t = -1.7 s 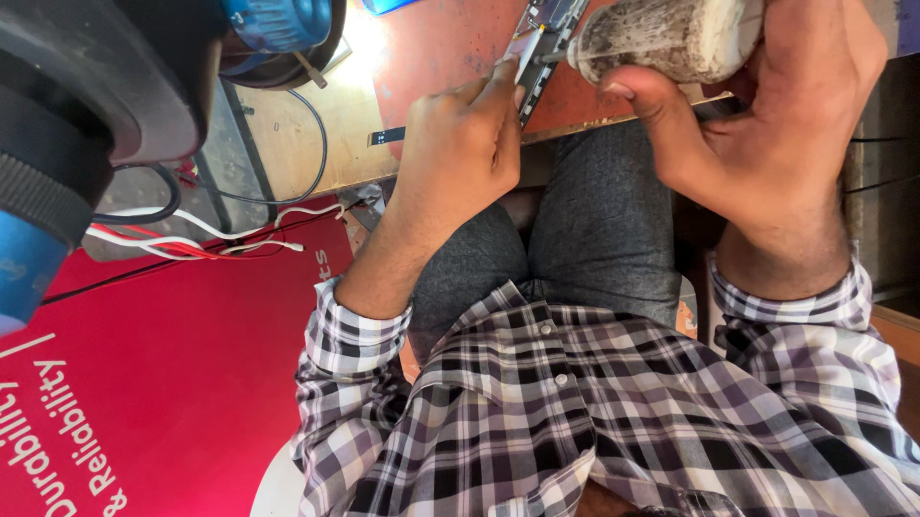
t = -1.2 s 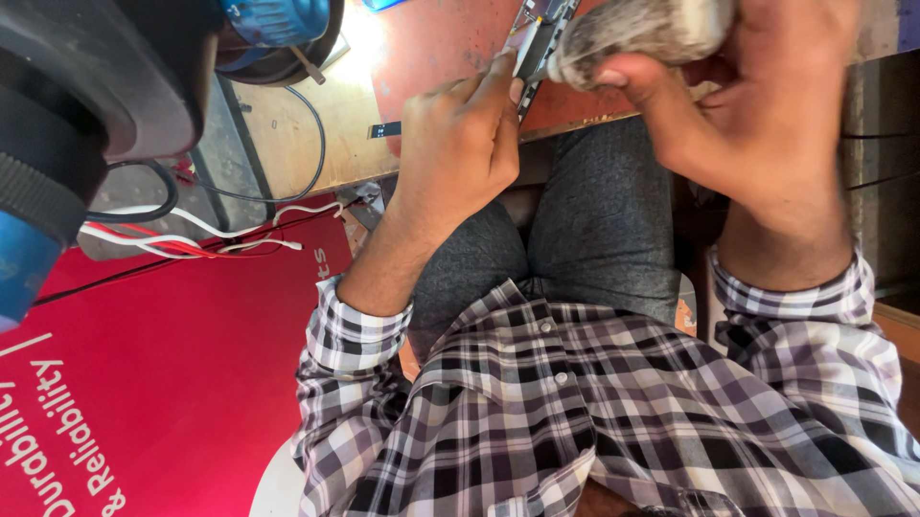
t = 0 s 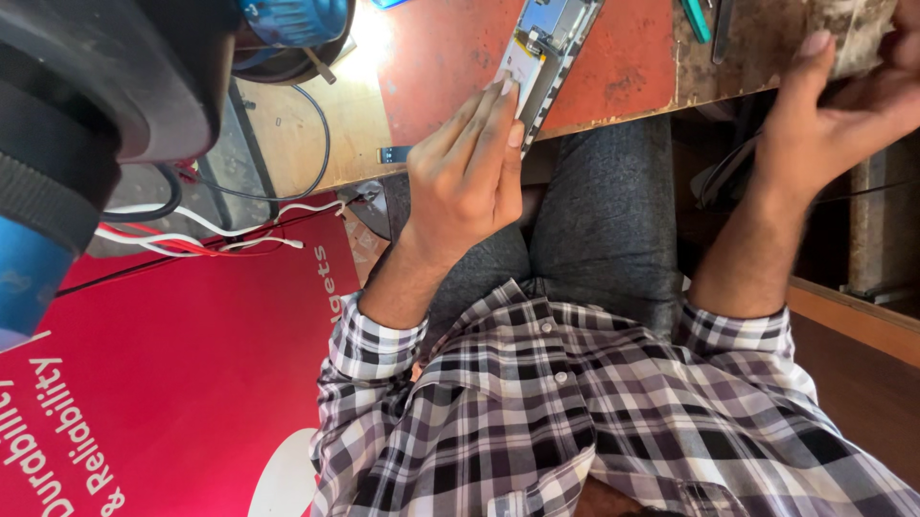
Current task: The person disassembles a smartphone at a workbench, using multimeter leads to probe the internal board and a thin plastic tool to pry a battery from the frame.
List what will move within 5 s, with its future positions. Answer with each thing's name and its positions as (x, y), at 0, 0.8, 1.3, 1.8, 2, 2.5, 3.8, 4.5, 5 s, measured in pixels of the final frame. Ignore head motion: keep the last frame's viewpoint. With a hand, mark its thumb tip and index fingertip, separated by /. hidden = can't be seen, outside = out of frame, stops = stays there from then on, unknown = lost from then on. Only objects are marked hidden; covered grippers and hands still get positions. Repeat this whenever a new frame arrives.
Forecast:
stained plastic squeeze bottle: (848, 32) (809, 8) hidden hidden hidden hidden hidden hidden hidden
opened smartphone frame: (543, 65) (554, 67) (559, 88) (568, 161) (569, 173) (577, 185) (584, 184) (626, 151) (665, 123)
white battery with yellow edges: (516, 82) (524, 86) (536, 110) (545, 190) (547, 203) (554, 208) (550, 209) (521, 191) (472, 180)
left hand: (513, 120)/(509, 86) (520, 130)/(513, 94) (548, 150)/(527, 103) (567, 238)/(523, 134) (560, 241)/(527, 147) (559, 236)/(531, 160) (552, 238)/(542, 164) (527, 200)/(532, 178) (479, 184)/(475, 156)
right hand: (818, 28)/outside (678, 107)/(712, 71) (561, 122)/(550, 83) (571, 208)/(583, 164) (566, 228)/(568, 166) (569, 239)/(575, 189) (578, 229)/(591, 209) (627, 180)/(631, 124) (677, 140)/(687, 84)

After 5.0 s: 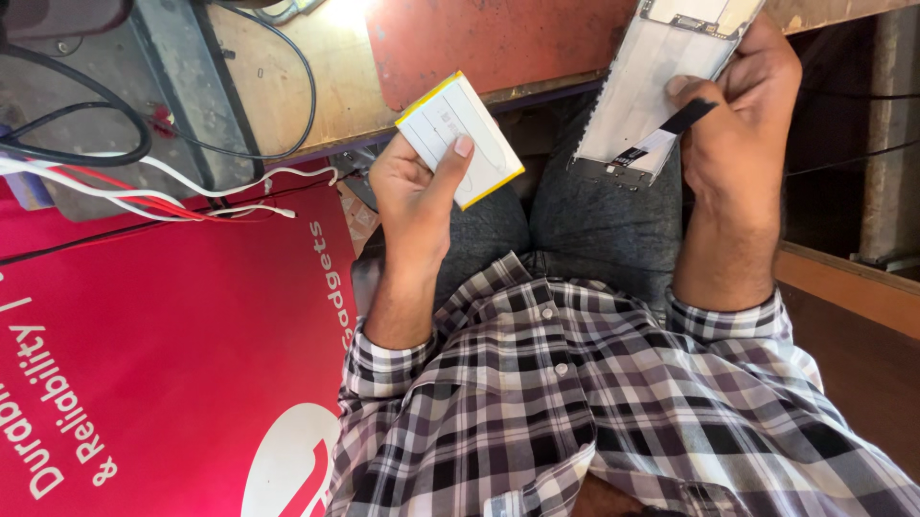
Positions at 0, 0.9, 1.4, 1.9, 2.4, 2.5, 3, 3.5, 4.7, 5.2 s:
opened smartphone frame: (666, 65) (627, 41) (616, 50) (597, 68) (570, 84) (568, 77) (596, 21) (554, 18) (480, 37) (486, 40)
white battery with yellow edges: (460, 139) (433, 163) (448, 164) (459, 167) (410, 112) (401, 98) (375, 62) (345, 71) stops
left hand: (467, 143)/(462, 114) (464, 161)/(433, 122) (466, 163)/(442, 117) (500, 172)/(453, 124) (457, 115)/(405, 65) (424, 89)/(384, 40) (378, 59)/outside (415, 53)/outside (508, 107)/outside (482, 84)/outside
right hand: (678, 83)/(689, 18) (642, 43)/outside (636, 59)/outside (614, 81)/outside (663, 73)/(647, 45) (657, 76)/(643, 48) (672, 58)/(672, 23) (639, 46)/(631, 12) unknown

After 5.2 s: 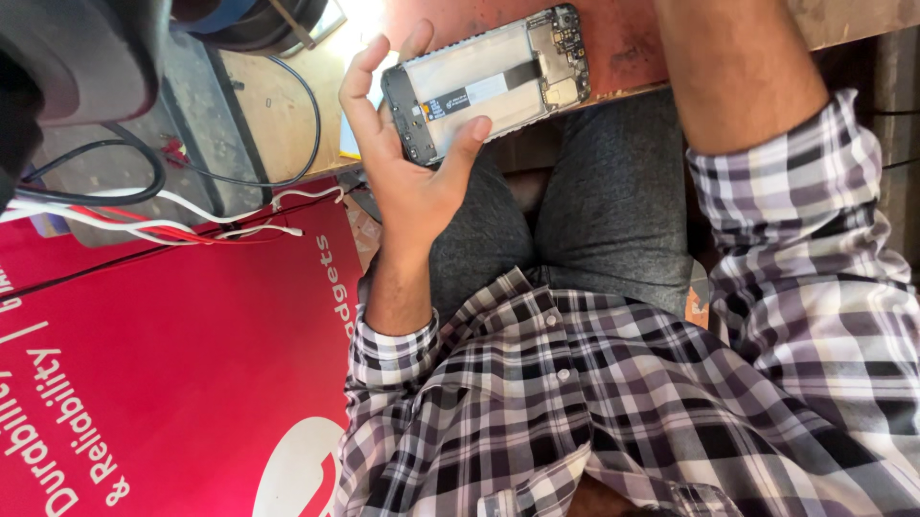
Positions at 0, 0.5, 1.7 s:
opened smartphone frame: (486, 83) (486, 90) (487, 105)
green cloth: hidden (558, 45) (539, 81)
left hand: (484, 124)/(381, 42) (391, 110)/(386, 51) (357, 127)/(411, 68)

